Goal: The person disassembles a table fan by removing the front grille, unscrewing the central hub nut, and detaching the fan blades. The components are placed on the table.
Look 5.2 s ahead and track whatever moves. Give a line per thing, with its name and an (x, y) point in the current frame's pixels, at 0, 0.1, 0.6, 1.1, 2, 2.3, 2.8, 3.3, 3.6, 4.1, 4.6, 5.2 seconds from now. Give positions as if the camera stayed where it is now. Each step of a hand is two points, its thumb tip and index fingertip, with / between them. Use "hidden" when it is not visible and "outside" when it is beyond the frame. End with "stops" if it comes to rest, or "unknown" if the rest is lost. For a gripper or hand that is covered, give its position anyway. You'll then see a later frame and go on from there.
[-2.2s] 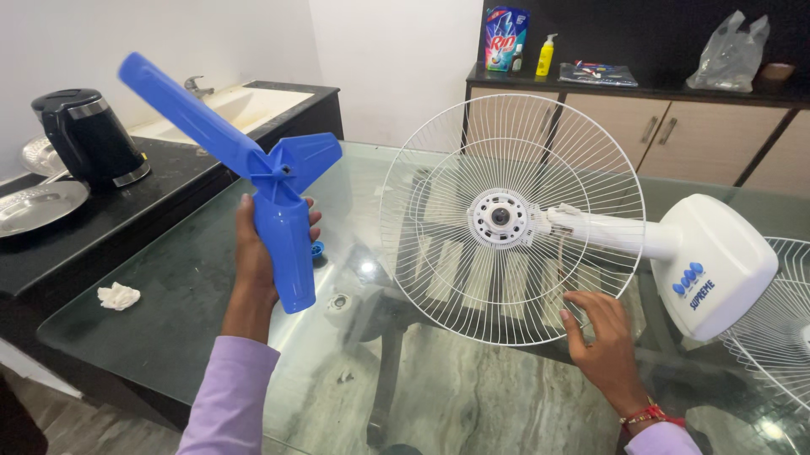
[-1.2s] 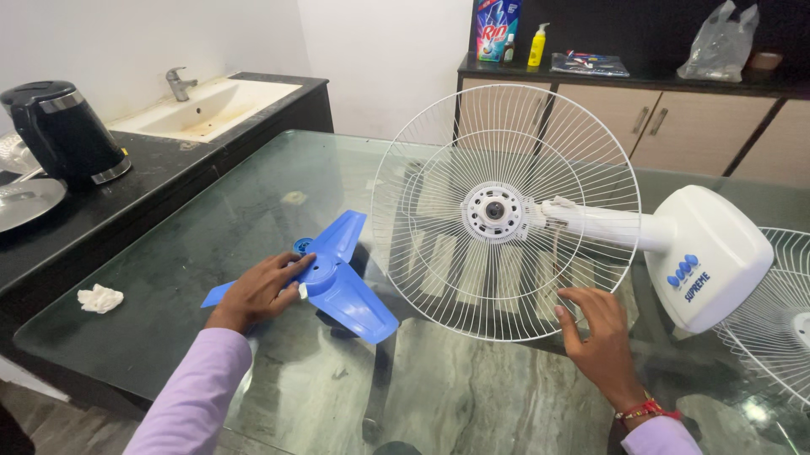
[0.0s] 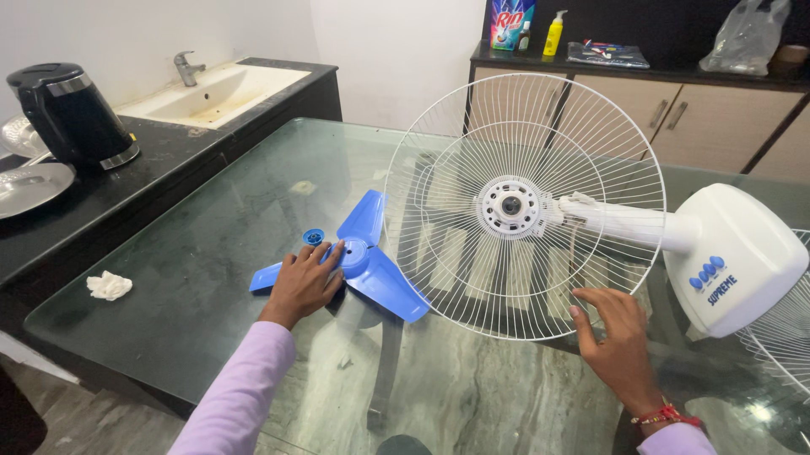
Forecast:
left hand: (340, 275)/(340, 242) (339, 276)/(336, 240) (312, 237)/(284, 213) (324, 240)/(309, 222) (389, 257)/(361, 228) (381, 278)/(362, 245) (365, 289)/(355, 252) (366, 289)/(356, 253) (367, 287)/(362, 252) (381, 274)/(370, 246) (413, 243)/(394, 209) (480, 223)/(453, 189)
right hand: (573, 312)/(575, 293) (574, 312)/(575, 293) (577, 309)/(580, 292) (577, 309)/(580, 292) (545, 340)/(545, 310) (538, 347)/(534, 323) (548, 341)/(544, 325) (547, 340)/(544, 326) (540, 346)/(545, 324) (546, 338)/(553, 311) (578, 310)/(591, 276) (576, 270)/(593, 243)

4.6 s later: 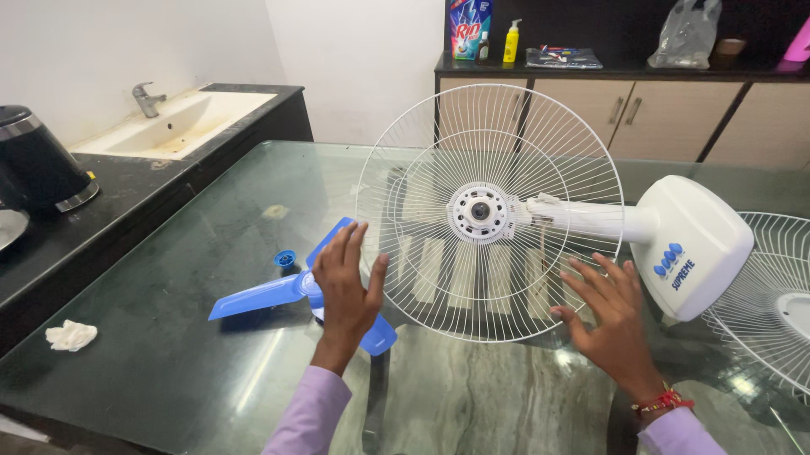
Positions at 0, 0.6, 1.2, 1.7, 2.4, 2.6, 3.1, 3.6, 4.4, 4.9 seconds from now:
left hand: (384, 258)/(362, 225) (448, 232)/(418, 200) (461, 264)/(436, 225) (474, 252)/(450, 219) (483, 235)/(477, 201) (483, 234)/(475, 201) (493, 231)/(472, 200) (495, 229)/(463, 206) (497, 225)/(448, 215) (465, 238)/(472, 249)
right hand: (552, 309)/(561, 274) (546, 269)/(559, 241) (529, 287)/(530, 266) (524, 296)/(525, 279) (526, 296)/(525, 285) (525, 295)/(524, 284) (520, 296)/(531, 304) stops

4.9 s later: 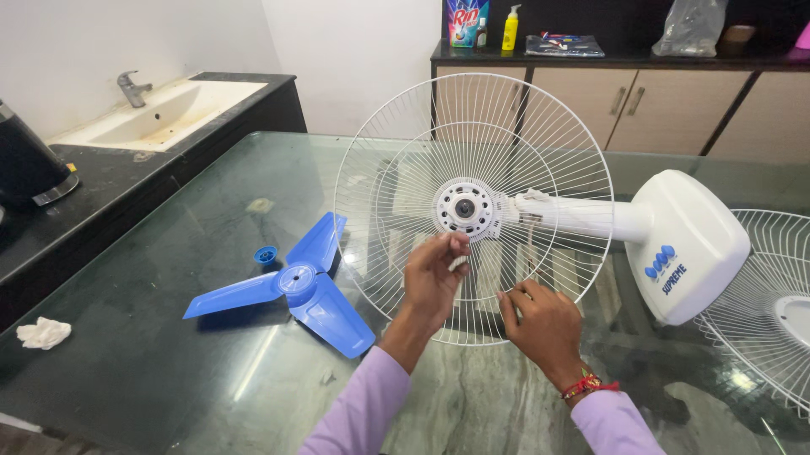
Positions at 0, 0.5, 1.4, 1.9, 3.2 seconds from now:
left hand: (445, 236)/(452, 248) (453, 252)/(445, 272) (464, 248)/(459, 269) (429, 232)/(429, 269) (427, 240)/(430, 258)
right hand: (501, 296)/(509, 302) (500, 295)/(509, 303) (511, 286)/(513, 275) (489, 253)/(498, 228) (467, 228)/(460, 188)

